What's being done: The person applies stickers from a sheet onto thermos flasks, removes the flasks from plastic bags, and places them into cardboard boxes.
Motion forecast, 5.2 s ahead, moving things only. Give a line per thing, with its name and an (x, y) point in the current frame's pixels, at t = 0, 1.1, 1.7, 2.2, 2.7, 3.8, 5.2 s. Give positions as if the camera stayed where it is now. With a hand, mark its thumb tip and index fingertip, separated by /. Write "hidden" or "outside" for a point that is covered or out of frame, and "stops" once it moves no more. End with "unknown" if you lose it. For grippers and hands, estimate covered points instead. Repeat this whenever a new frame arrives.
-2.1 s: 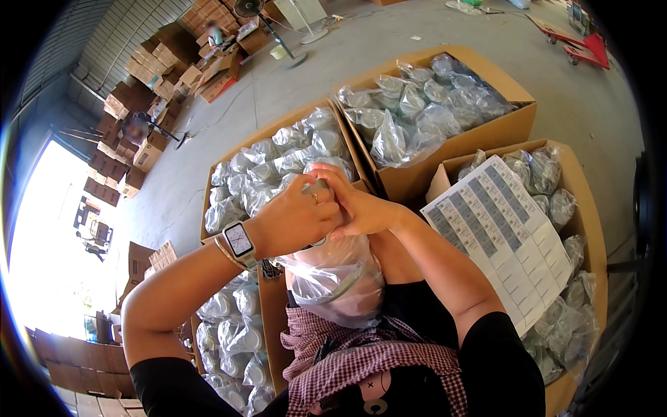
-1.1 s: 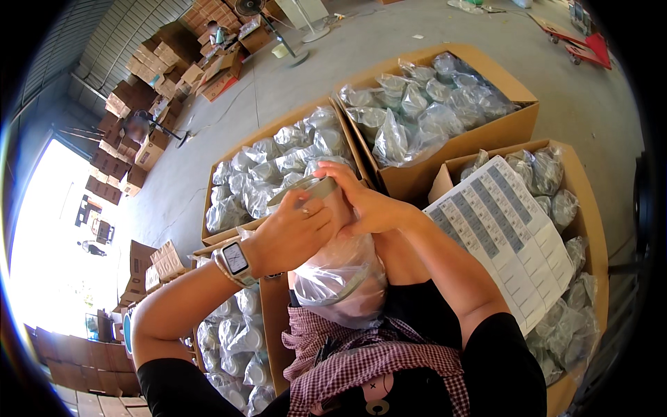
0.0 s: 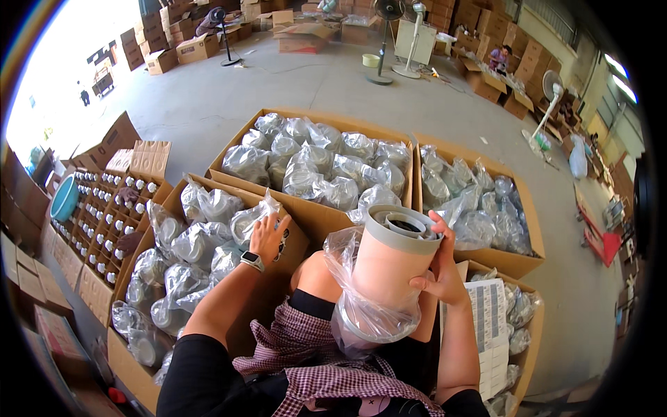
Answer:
clear plastic bag: (370, 308) (369, 323) (368, 323) (371, 318) (374, 325) (376, 324) (384, 326)
small metal scraper: hidden hidden (425, 252) (316, 243) hidden hidden hidden
left hand: (278, 236)/(283, 218) (352, 361)/(341, 344) (392, 282)/(408, 279) (318, 249)/(318, 247) (392, 284)/(379, 264) (381, 272)/(380, 262) (381, 268)/(379, 266)
right hand: (413, 286)/(436, 224) (411, 284)/(426, 241) (395, 280)/(427, 238) (393, 285)/(427, 239) (389, 285)/(426, 238) (390, 285)/(427, 238) (394, 291)/(430, 249)

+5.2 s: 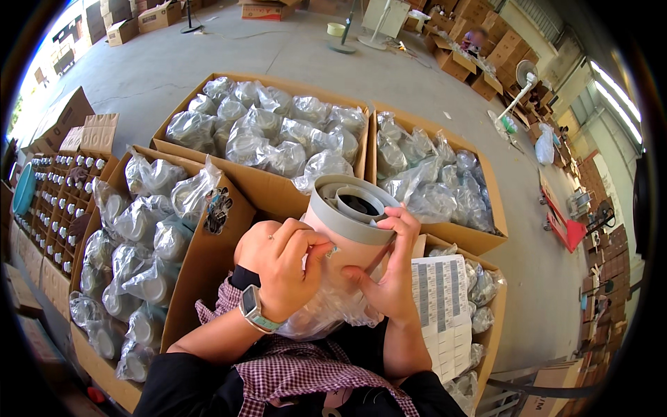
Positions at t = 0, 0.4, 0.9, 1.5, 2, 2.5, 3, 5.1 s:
pink thermos flask with grey rim: (336, 253) (337, 255) (335, 255) (336, 257) (335, 257) (334, 256) (334, 257) (350, 267)
left hand: (323, 244)/(319, 242) (320, 250)/(320, 249) (323, 266)/(316, 254) (324, 258)/(320, 252) (321, 254)/(319, 248) (323, 252)/(319, 247) (320, 252)/(316, 252) (373, 246)/(380, 226)
right hand: (339, 270)/(379, 223) (337, 271)/(379, 226) (339, 275)/(380, 226) (341, 273)/(383, 228) (340, 275)/(381, 228) (339, 273)/(381, 228) (338, 274)/(380, 227) (385, 304)/(410, 285)

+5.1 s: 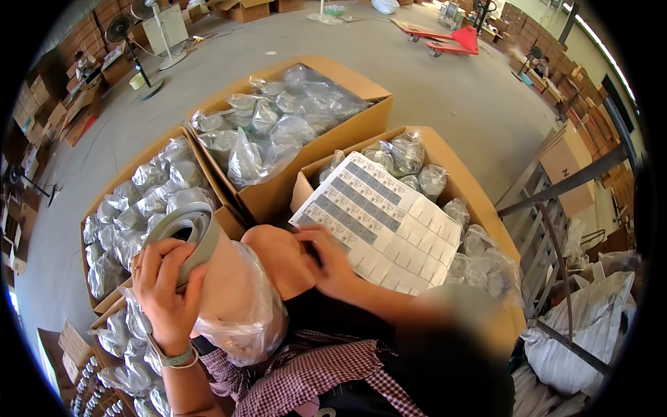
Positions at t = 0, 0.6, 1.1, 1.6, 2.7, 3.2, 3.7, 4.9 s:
white sticker sheet: (377, 224) (357, 215) (354, 236) (351, 224) (356, 233) stops
grey and white barcode label: hidden hidden hidden hidden (352, 232) (329, 252) (247, 325) (191, 271)
left hand: (198, 266)/(185, 250) (326, 259)/(328, 255) (331, 266)/(335, 254) (342, 254)/(342, 243) (332, 257)/(336, 252) (334, 270)/(321, 241) (243, 342)/(234, 336) (192, 279)/(185, 288)
right hand: (299, 271)/(298, 238) (341, 268)/(338, 251) (339, 263)/(337, 258) (348, 253)/(345, 247) (351, 231)/(352, 232) (330, 247)/(331, 241) (265, 319)/(269, 306) (205, 268)/(210, 266)

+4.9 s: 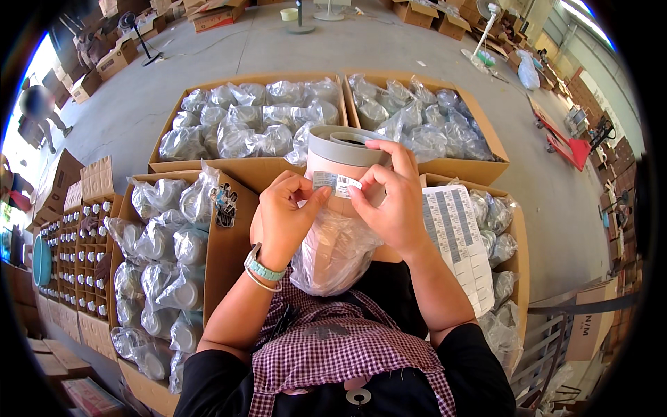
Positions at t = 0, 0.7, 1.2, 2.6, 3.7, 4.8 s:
pink thermos flask with grey rim: (338, 208) (341, 201) (347, 201) (341, 206) (261, 237) (217, 114)
clear plastic bag: (331, 252) (331, 252) (338, 246) (334, 253) (263, 216) (216, 113)
grey and white barcode label: (337, 185) (349, 179) (353, 179) (347, 195) hidden hidden
left hand: (325, 192)/(311, 195) (340, 181)/(313, 119) (350, 174)/(338, 136) (314, 185)/(335, 145) (222, 216)/(221, 243) (149, 140)/(142, 141)
right hand: (357, 190)/(368, 191) (358, 188)/(378, 184) (358, 180)/(375, 145) (338, 190)/(361, 160) (327, 343)/(320, 304) (245, 107)/(240, 104)

